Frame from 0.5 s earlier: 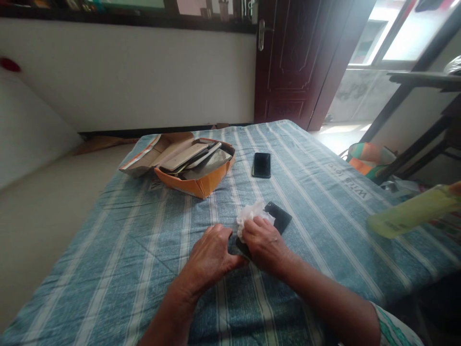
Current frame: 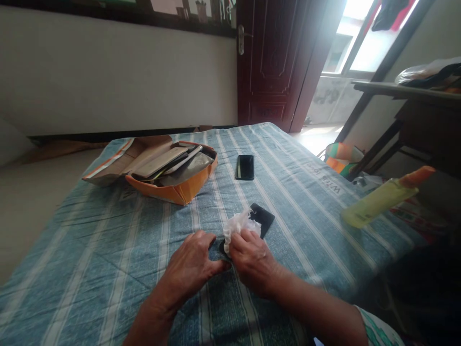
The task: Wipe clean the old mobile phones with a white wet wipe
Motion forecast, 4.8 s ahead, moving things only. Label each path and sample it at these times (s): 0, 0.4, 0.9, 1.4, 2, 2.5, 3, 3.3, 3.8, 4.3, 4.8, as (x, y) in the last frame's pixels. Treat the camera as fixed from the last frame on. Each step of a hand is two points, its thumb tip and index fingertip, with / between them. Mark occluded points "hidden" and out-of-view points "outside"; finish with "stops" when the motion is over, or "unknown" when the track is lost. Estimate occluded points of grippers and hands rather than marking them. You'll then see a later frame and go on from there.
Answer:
white smartphone with black screen: (246, 235) (245, 238) (245, 238) (245, 240) (247, 236) (249, 238) (247, 239) (245, 240) (246, 245) (250, 236) (246, 238)
white wet wipe: (241, 227) (267, 221) (263, 205) (260, 204) (238, 230) (252, 212) (261, 208) (264, 211) (251, 216) (238, 222) (261, 204)
left hand: (226, 261)/(216, 254) (230, 265)/(217, 254) (229, 265)/(216, 256) (228, 263)/(216, 257) (223, 263)/(216, 258) (232, 252)/(220, 249) (235, 251)/(221, 251) (238, 256)/(226, 254) (247, 270)/(232, 252) (243, 265)/(229, 253) (244, 269)/(227, 254)
right hand: (235, 249)/(235, 257) (262, 238)/(257, 247) (262, 217)/(259, 225) (258, 218)/(255, 228) (236, 253)/(235, 263) (248, 230)/(249, 239) (260, 220)/(260, 230) (259, 228)/(259, 239) (250, 233)/(251, 243) (238, 245)/(239, 255) (261, 215)/(260, 224)

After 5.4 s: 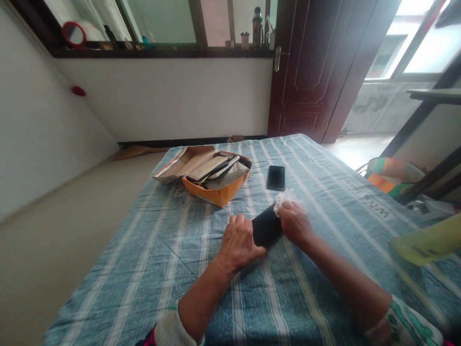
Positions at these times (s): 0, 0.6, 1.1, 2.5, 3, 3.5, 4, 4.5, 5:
white smartphone with black screen: (266, 226) (257, 223) (260, 221) (259, 203) (259, 206) (257, 205) (255, 207) (260, 205) (260, 205)
white wet wipe: (285, 202) (274, 200) (271, 205) (263, 207) (259, 197) (275, 189) (271, 193) stops
left hand: (260, 250)/(253, 236) (254, 245)/(245, 217) (258, 245)/(251, 221) (250, 227)/(245, 215) (253, 229)/(245, 215) (254, 232)/(246, 218) (251, 222)/(241, 211) (230, 209)/(231, 203) (227, 206)/(226, 197)
right hand: (282, 212)/(279, 220) (270, 215)/(268, 223) (269, 220)/(269, 227) (261, 221)/(263, 228) (258, 210)/(258, 217) (271, 201)/(270, 207) (266, 206)/(265, 213) stops

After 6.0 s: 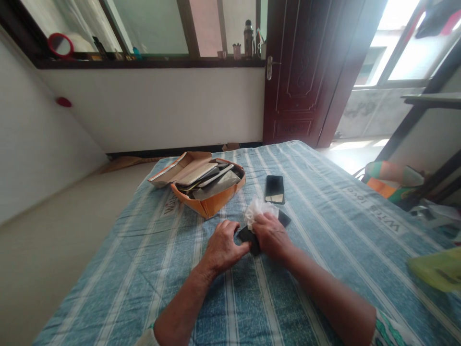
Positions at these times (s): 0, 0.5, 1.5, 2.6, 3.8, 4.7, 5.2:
white smartphone with black screen: (263, 231) (265, 228) (267, 230) (273, 231) (258, 245) (253, 238) (259, 237)
white wet wipe: (259, 212) (281, 204) (266, 205) (275, 201) (242, 214) (256, 214) (250, 214)
left hand: (247, 242)/(242, 232) (261, 247)/(244, 236) (254, 242)/(250, 239) (254, 244)/(247, 220) (248, 229)/(248, 223) (235, 231)/(230, 235) (237, 230)/(237, 225)
right hand: (256, 231)/(256, 236) (282, 214)/(279, 222) (261, 224)/(261, 235) (280, 202)/(275, 201) (251, 222)/(240, 227) (258, 219)/(255, 217) (259, 221)/(254, 223)

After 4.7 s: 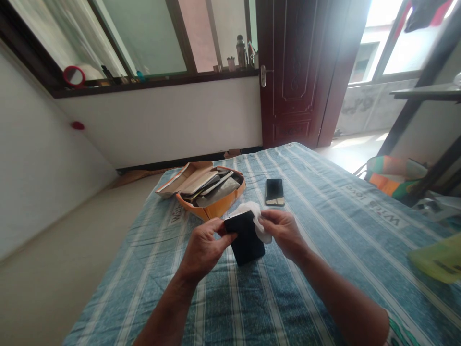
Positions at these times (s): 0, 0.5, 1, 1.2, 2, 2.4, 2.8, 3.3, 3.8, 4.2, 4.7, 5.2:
white smartphone with black screen: (245, 237) (246, 236) (235, 239) (233, 242) (250, 237) (254, 235) (253, 235) (250, 235) (250, 236) (252, 240) (250, 240) (258, 231)
white wet wipe: (254, 217) (248, 217) (244, 229) (249, 231) (264, 220) (254, 222) (264, 218) (266, 216) (268, 218) (265, 217) (264, 216) (282, 209)
left hand: (235, 234)/(232, 239) (237, 233)/(238, 228) (225, 236)/(225, 239) (219, 241)/(219, 245) (235, 240)/(233, 242) (233, 236)/(237, 237) (233, 234)/(235, 234) (232, 234)/(232, 234) (232, 235)/(233, 236) (232, 238)/(233, 242) (230, 240)/(231, 242) (237, 233)/(238, 235)
right hand: (257, 222)/(254, 220) (257, 224)/(252, 225) (252, 233)/(246, 239) (258, 235)/(253, 242) (272, 223)/(266, 230) (250, 233)/(249, 240) (273, 222)/(266, 226) (280, 223)/(276, 232) (283, 225)/(280, 235) (278, 222)/(269, 227) (279, 222)/(273, 228) (296, 210)/(288, 210)

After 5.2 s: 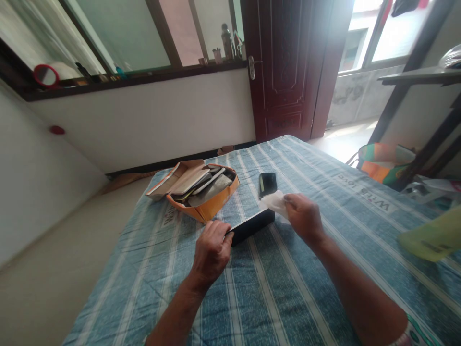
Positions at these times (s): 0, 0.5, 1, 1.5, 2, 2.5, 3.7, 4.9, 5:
white smartphone with black screen: (251, 227) (249, 228) (251, 224) (249, 229) (249, 228) (255, 235) (259, 239) stops
white wet wipe: (275, 203) (275, 221) (287, 208) (258, 204) (262, 203) (268, 216) (237, 225) (252, 221) (262, 217)
left hand: (230, 231)/(231, 232) (232, 232)/(232, 234) (231, 231)/(231, 233) (232, 233)/(233, 235) (231, 232)/(232, 234) (239, 251)/(241, 253) (240, 258)/(226, 228) stops
right hand: (288, 203)/(281, 204) (279, 217)/(274, 219) (293, 201)/(289, 197) (255, 214)/(251, 221) (266, 209)/(256, 212) (278, 215)/(269, 214) (235, 247)/(236, 248) (249, 242)/(249, 244) (259, 237)/(259, 240)

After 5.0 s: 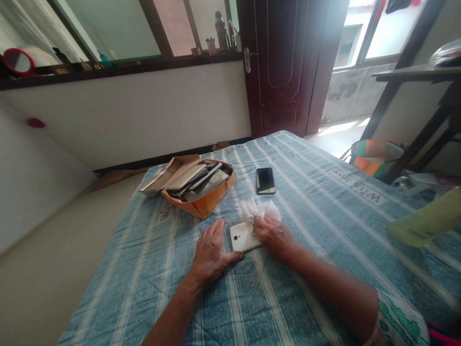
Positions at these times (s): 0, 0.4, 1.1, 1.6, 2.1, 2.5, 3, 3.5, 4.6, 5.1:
white smartphone with black screen: (256, 233) (256, 233) (256, 233) (256, 233) (255, 234) (258, 232) (256, 231) (256, 221) (251, 217) (251, 215)
white wet wipe: (259, 211) (264, 214) (267, 206) (277, 212) (257, 209) (271, 200) (270, 201) (242, 219) (261, 193) (263, 200)
left hand: (239, 253)/(227, 222) (240, 254)/(229, 224) (239, 254)/(230, 225) (239, 254)/(229, 226) (239, 253)/(229, 226) (239, 253)/(240, 226) (241, 250)/(239, 246) (241, 241)/(242, 242) (233, 227)/(235, 238) (236, 219)/(239, 216)
right hand: (257, 230)/(256, 234) (262, 235)/(258, 238) (266, 221)/(264, 225) (275, 231)/(270, 233) (258, 226)/(256, 230) (274, 211)/(270, 215) (276, 210)/(267, 213) (248, 238)/(243, 242) (278, 200)/(267, 199) (274, 203)/(266, 205)

